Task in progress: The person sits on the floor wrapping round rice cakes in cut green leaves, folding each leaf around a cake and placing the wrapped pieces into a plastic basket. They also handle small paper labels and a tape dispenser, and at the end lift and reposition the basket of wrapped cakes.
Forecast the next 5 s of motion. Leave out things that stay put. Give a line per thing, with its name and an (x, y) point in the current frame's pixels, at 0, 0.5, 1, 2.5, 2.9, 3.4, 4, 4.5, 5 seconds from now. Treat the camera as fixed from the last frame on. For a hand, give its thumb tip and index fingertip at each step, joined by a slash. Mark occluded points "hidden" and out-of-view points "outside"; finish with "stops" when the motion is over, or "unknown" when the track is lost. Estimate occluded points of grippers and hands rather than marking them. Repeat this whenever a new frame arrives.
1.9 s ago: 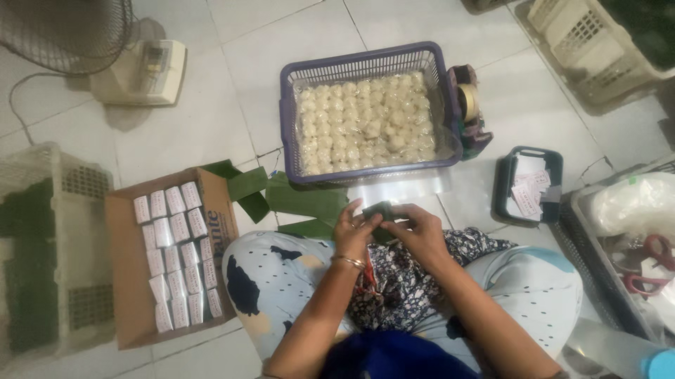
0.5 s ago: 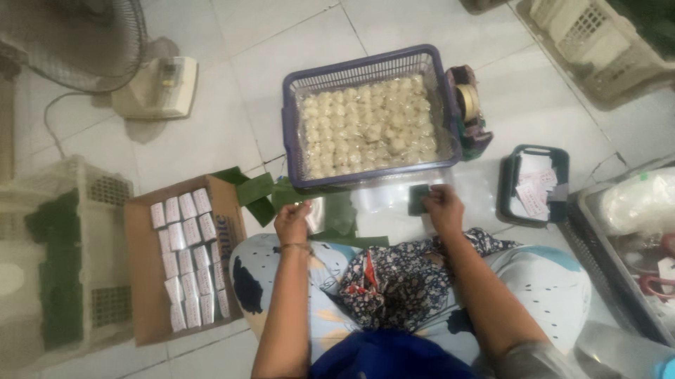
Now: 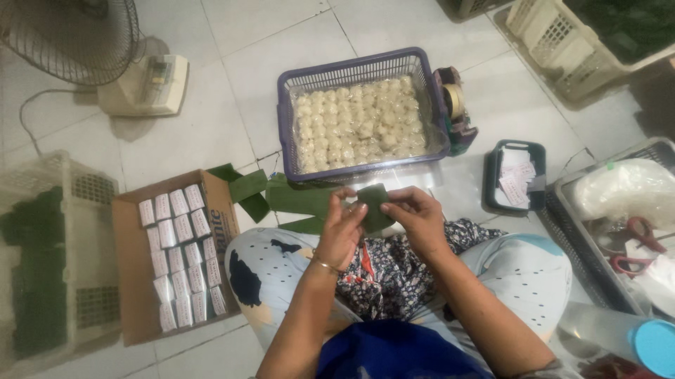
green leaf-wrapped cake: (374, 206) (361, 209) (356, 217) (343, 224) (341, 227) (349, 223) (347, 221) (352, 222) (344, 223)
small printed paper label: hidden hidden hidden (361, 218) (347, 227) (355, 209) (358, 212) (361, 208) (349, 224)
left hand: (356, 205)/(356, 192) (374, 214)/(361, 193) (362, 213)/(354, 197) (351, 224)/(343, 204) (355, 220)/(347, 203) (357, 220)/(345, 196) (355, 219)/(344, 193) (361, 225)/(347, 192) (356, 216)/(345, 195)
right hand: (386, 208)/(390, 198) (378, 210)/(376, 203) (514, 179)/(518, 180) (372, 221)/(374, 208) (361, 231)/(358, 214) (366, 219)/(367, 208) (370, 221)/(371, 210) (374, 213)/(376, 200) (368, 227)/(363, 213)

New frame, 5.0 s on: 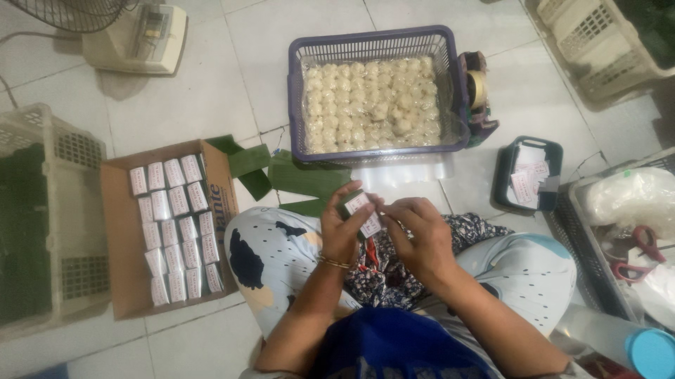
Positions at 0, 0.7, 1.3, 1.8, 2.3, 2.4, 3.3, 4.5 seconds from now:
green leaf-wrapped cake: (359, 213) (383, 203) (395, 184) (399, 186) (388, 193) (388, 199) (148, 193) (145, 205)
left hand: (370, 206)/(358, 182) (368, 191)/(370, 190) (387, 190)/(383, 182) (401, 198)/(397, 195) (386, 206)/(382, 201) (382, 211)/(379, 208) (157, 192)/(144, 199) (402, 205)/(405, 203)
right hand: (386, 220)/(383, 205) (433, 159)/(443, 135) (495, 128)/(493, 125) (487, 130)/(488, 135) (399, 197)/(408, 192) (399, 206)/(403, 192) (342, 196)/(350, 167) (441, 190)/(444, 187)

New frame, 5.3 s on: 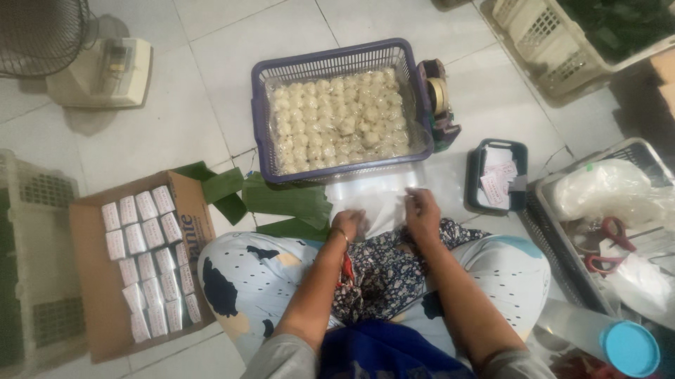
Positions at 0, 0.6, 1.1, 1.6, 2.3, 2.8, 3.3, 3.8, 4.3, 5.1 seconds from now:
translucent plastic sheet: (378, 212) (204, 112) (348, 115) (355, 154) (335, 178) (332, 192) (340, 216) (356, 210) (373, 212) hidden
round white rice cake: hidden hidden hidden (356, 159) (309, 206) (318, 218) (342, 219) (362, 210) (382, 212) hidden
cut green leaf wrapper: hidden hidden hidden hidden hidden hidden (266, 197) (266, 197) (266, 200) (347, 222)
left hand: (369, 206)/(369, 216) (222, 111)/(217, 97) (352, 132)/(358, 121) (354, 150)/(360, 149) (316, 201)/(317, 173) (333, 217)/(328, 198) (340, 205)/(353, 203) (272, 194)/(235, 182) (257, 185)/(251, 186) (322, 212)/(330, 197)
right hand: (406, 198)/(407, 191) (377, 219)/(377, 206) (377, 218)/(379, 207) (372, 186)/(378, 167) (334, 237)/(323, 205) (325, 235)/(333, 205) (344, 225)/(347, 200) (362, 218)/(360, 203) (383, 215)/(386, 205) (350, 223)/(350, 219)

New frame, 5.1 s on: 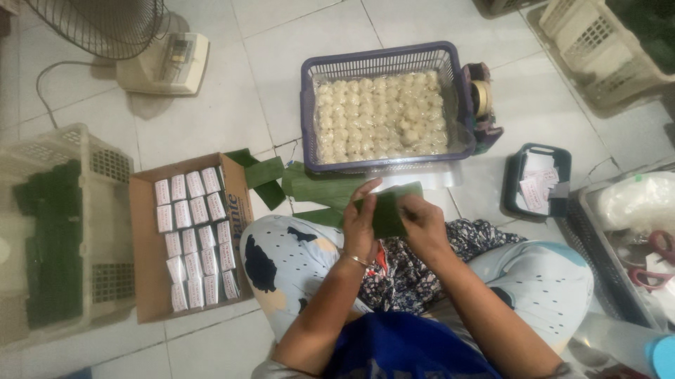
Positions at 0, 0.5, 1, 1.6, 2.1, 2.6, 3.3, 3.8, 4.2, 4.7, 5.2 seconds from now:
cut green leaf wrapper: (392, 210) (385, 197) (383, 210) (421, 185) (418, 187) (392, 193) (375, 225) (387, 226) (382, 229) (390, 212) (372, 214)
clear plastic wrapper: (417, 176) (417, 176) (417, 176) (404, 175) (388, 179) (395, 190) hidden hidden hidden hidden hidden
small printed paper label: hidden hidden hidden hidden hidden hidden hidden hidden hidden (487, 167) (391, 200)
left hand: (370, 197)/(377, 185) (384, 205)/(377, 182) (378, 212)/(366, 201) (378, 180)/(370, 179) (350, 183)/(346, 183) (374, 195)/(377, 176) (378, 220)/(373, 203) (388, 222)/(386, 202) (386, 224)/(386, 208) (395, 208)/(388, 187) (375, 210)/(367, 190)
right hand: (393, 212)/(393, 209) (391, 205)/(398, 182) (384, 218)/(394, 200) (419, 182)/(422, 176) (420, 183)/(430, 180) (404, 195)/(407, 187) (491, 185)/(494, 183) (532, 194)/(538, 193) (531, 190)/(537, 189) (502, 181)/(494, 178) (405, 210)/(406, 197)

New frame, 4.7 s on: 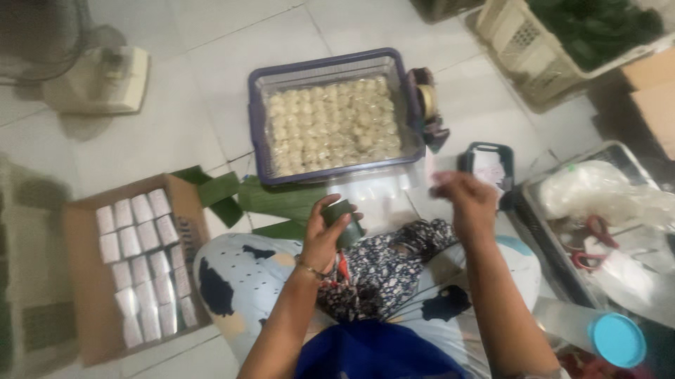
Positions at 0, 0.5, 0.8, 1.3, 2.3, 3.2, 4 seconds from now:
cut green leaf wrapper: (343, 222) (325, 226) (323, 227) (325, 217) (353, 208) (344, 212) (295, 239)
small printed paper label: (431, 171) (342, 210) (332, 222) (327, 210) hidden hidden (295, 232)
left hand: (347, 217)/(339, 196) (327, 222)/(318, 201) (329, 222)/(323, 204) (325, 217)/(321, 197) (337, 201)/(336, 201) (342, 222)/(337, 216) (294, 256)/(277, 239)
right hand: (446, 182)/(439, 181) (355, 219)/(356, 205) (346, 228)/(343, 214) (333, 241)/(334, 208) (449, 139)/(445, 138) (350, 213)/(360, 216) (313, 241)/(295, 224)

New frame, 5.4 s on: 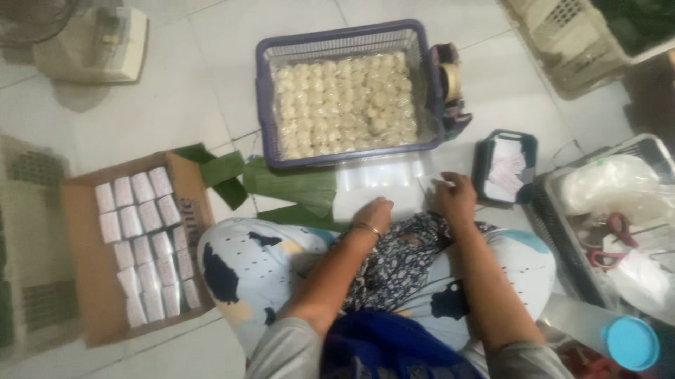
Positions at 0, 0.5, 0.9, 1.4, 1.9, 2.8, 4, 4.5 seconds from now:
translucent plastic sheet: (399, 202) (399, 201) (379, 208) (295, 34) (382, 105) (375, 114) (344, 171) (364, 186)
round white rice cake: hidden hidden hidden hidden hidden (380, 126) (334, 184) (345, 185)
left hand: (388, 209)/(392, 205) (385, 208)/(374, 212) (378, 201)/(371, 212) (311, 81)/(315, 51) (381, 134)/(382, 137) (381, 123)/(380, 117) (351, 187)/(335, 164) (360, 186)/(352, 165)
right hand: (442, 182)/(443, 172) (428, 180)/(428, 170) (389, 200)/(386, 201) (388, 199)/(385, 197) (386, 201)/(384, 198) (397, 191)/(395, 188) (366, 185)/(381, 166) (365, 200)/(375, 176)

